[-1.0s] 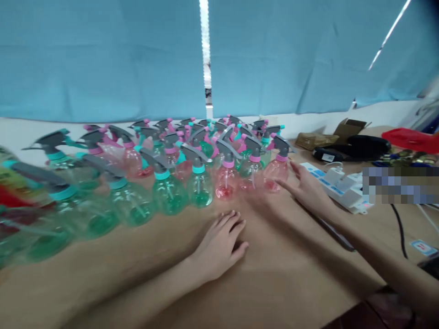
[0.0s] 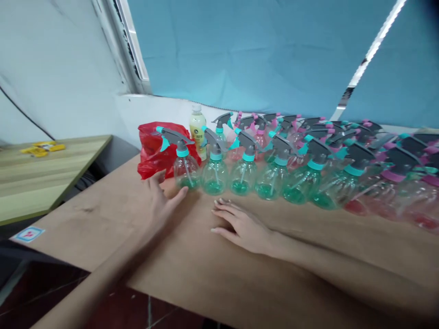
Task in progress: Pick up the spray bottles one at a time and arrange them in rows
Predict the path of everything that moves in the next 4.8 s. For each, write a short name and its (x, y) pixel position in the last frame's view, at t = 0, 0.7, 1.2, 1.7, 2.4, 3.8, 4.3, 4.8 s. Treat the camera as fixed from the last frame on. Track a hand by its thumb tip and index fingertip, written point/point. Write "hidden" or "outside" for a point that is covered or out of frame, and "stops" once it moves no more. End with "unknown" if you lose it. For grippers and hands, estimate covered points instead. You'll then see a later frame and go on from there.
green spray bottle with grey and teal trigger: (185, 167) (177, 178) (268, 225) (374, 230) (383, 210) (392, 210) stops
left hand: (186, 186)/(169, 174) (189, 180)/(172, 169) (278, 241)/(260, 205) (388, 257)/(352, 204) (316, 241)/(312, 206) (312, 234)/(310, 212) stops
right hand: (215, 232)/(213, 212) (218, 244)/(212, 224) (280, 241)/(271, 197) (370, 200)/(353, 184) (368, 182)/(359, 178) (374, 185)/(357, 179) (373, 185)/(359, 177) (373, 186)/(355, 177)

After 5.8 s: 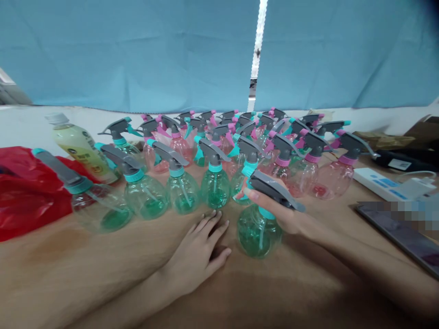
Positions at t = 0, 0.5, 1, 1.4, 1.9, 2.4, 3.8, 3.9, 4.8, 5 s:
right hand: (245, 194)/(244, 199) (247, 193)/(241, 195) (245, 197)/(237, 190) (246, 196)/(237, 190) (246, 197)/(239, 190) (246, 197)/(238, 190) (247, 193)/(244, 196) (246, 194)/(242, 192) (246, 195)/(240, 187) (246, 195)/(240, 187)

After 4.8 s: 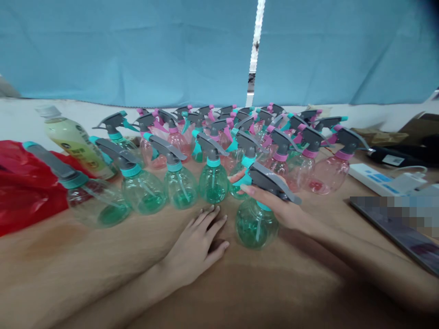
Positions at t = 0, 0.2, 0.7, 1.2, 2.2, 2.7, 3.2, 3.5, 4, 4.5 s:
right hand: (244, 189)/(237, 181) (244, 189)/(238, 182) (244, 189)/(237, 181) (243, 194)/(236, 186) (245, 191)/(242, 194) (245, 194)/(237, 181) (245, 192)/(238, 184) stops

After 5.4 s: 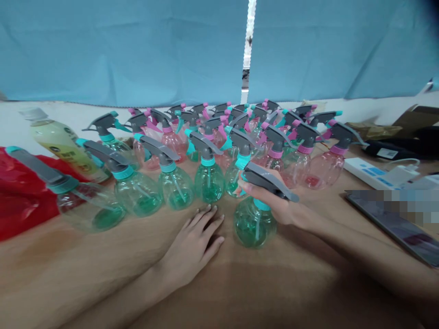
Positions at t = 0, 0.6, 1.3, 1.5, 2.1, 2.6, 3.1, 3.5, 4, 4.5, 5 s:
green spray bottle with grey and teal trigger: (256, 215) (254, 215) (254, 214) (247, 218) (163, 260) (6, 325) (11, 263) (41, 224) (27, 228) (25, 219) (25, 219)
green spray bottle with grey and teal trigger: (85, 200) (85, 200) (85, 200) (85, 200) (85, 200) (85, 200) (85, 200) (85, 200) (85, 220) (87, 282) (205, 262)
left hand: (222, 238)/(224, 218) (222, 239)/(224, 218) (222, 239)/(225, 218) (224, 246)/(227, 217) (168, 294)/(145, 241) (52, 322)/(18, 279) (9, 281)/outside (36, 240)/(17, 216) (18, 253)/outside (82, 328)/(46, 270) (222, 315)/(200, 248)
right hand: (240, 186)/(242, 192) (239, 189)/(232, 180) (239, 189)/(233, 180) (232, 193)/(226, 179) (114, 243)/(115, 223) outside outside (21, 184)/(53, 158) (15, 192)/(43, 168) outside outside/(187, 237)

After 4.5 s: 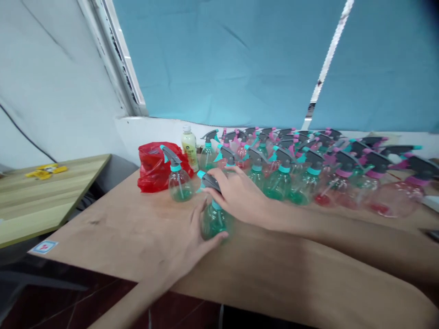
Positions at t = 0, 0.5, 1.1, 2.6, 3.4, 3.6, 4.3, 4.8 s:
green spray bottle with grey and teal trigger: (215, 216) (284, 229) (319, 223) (320, 212) stops
left hand: (224, 233)/(207, 199) (307, 256)/(287, 214) (342, 251)/(319, 205) (300, 235)/(294, 215) stops
right hand: (208, 189)/(208, 177) (314, 241)/(296, 196) (326, 195)/(320, 188) (320, 186)/(310, 180) (317, 188)/(308, 178) (318, 188)/(309, 178) (317, 187)/(307, 179) (321, 181)/(320, 187)

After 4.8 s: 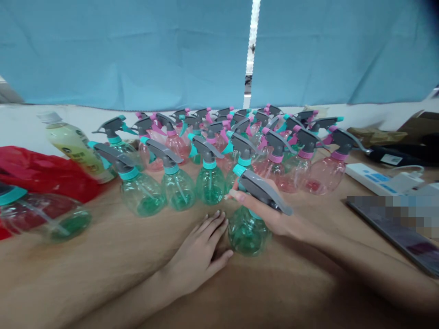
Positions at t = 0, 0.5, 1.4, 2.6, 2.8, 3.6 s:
right hand: (233, 194)/(237, 199) (233, 193)/(239, 204) (235, 199)/(226, 181) (235, 199)/(227, 183) (235, 198)/(228, 188) (234, 194)/(238, 195)

